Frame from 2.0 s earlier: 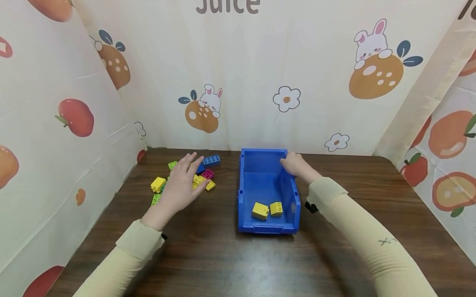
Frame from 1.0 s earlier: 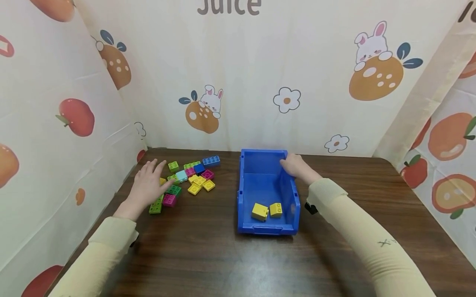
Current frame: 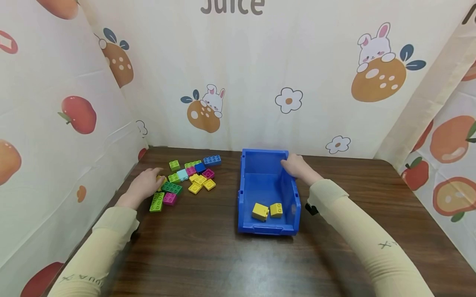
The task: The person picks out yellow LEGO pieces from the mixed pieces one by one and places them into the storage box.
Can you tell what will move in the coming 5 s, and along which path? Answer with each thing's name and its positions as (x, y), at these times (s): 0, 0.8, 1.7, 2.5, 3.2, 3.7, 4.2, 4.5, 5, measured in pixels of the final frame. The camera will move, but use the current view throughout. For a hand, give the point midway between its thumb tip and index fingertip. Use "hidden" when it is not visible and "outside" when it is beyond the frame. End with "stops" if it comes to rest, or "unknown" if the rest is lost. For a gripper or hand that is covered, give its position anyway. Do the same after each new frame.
yellow LEGO brick: (161, 181) (162, 180) (162, 179) (173, 171) (185, 169) (197, 168) (214, 167) (227, 166) (246, 166)
left hand: (162, 174) (162, 177) (161, 177) (172, 171) (186, 169) (197, 169) (215, 166) (229, 164) (251, 166)

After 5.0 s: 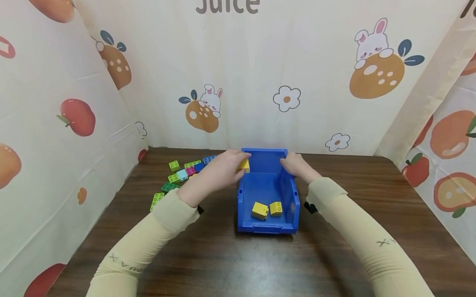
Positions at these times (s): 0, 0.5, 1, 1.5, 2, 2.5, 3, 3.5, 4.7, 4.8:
yellow LEGO brick: (244, 165) (256, 168) (262, 177) (262, 185) (260, 190) (259, 192) stops
left hand: (250, 165) (262, 170) (268, 178) (267, 187) (264, 190) (264, 191) (265, 192) (265, 194) (271, 177) (270, 176)

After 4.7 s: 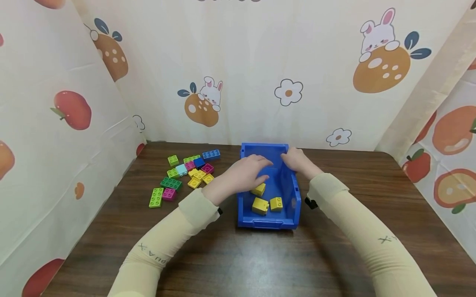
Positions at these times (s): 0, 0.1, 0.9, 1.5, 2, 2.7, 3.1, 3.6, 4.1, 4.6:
flat yellow LEGO piece: (194, 183) (194, 183) (194, 183) (194, 183) (194, 183) (194, 183) (196, 182) (197, 181) (198, 179) (204, 178)
left hand: (272, 173) (271, 171) (245, 169) (220, 175) (204, 179) (195, 183) (194, 186) (195, 187) (195, 185) (203, 181)

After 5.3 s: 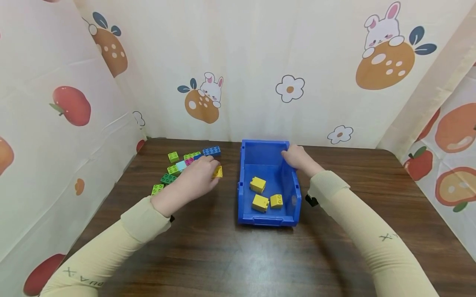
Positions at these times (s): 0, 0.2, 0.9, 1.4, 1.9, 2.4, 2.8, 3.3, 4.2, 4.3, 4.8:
flat yellow LEGO piece: (218, 172) (223, 171) (251, 180) (266, 182) (277, 196) (282, 203) stops
left hand: (220, 174) (226, 174) (254, 184) (271, 186) (280, 199) (286, 208) (289, 211) (286, 211) (286, 204) stops

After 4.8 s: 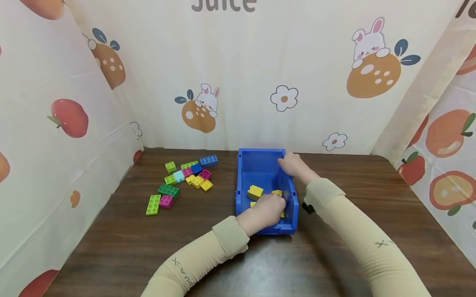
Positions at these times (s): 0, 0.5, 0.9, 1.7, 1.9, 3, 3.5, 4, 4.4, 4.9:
left hand: (282, 212) (288, 210) (290, 207) (269, 191) (261, 187) (225, 186) (215, 190) (209, 189) stops

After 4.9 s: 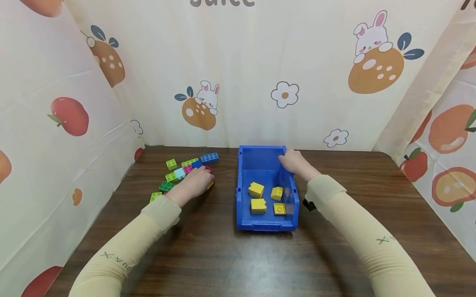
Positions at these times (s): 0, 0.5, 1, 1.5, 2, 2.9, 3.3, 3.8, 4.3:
flat yellow LEGO piece: (210, 184) (210, 183) (214, 174) (221, 164) (236, 153) (255, 156) (257, 160) (256, 166) (254, 176)
left hand: (210, 185) (209, 185) (213, 176) (221, 165) (237, 156) (257, 161) (259, 165) (259, 170) (256, 179)

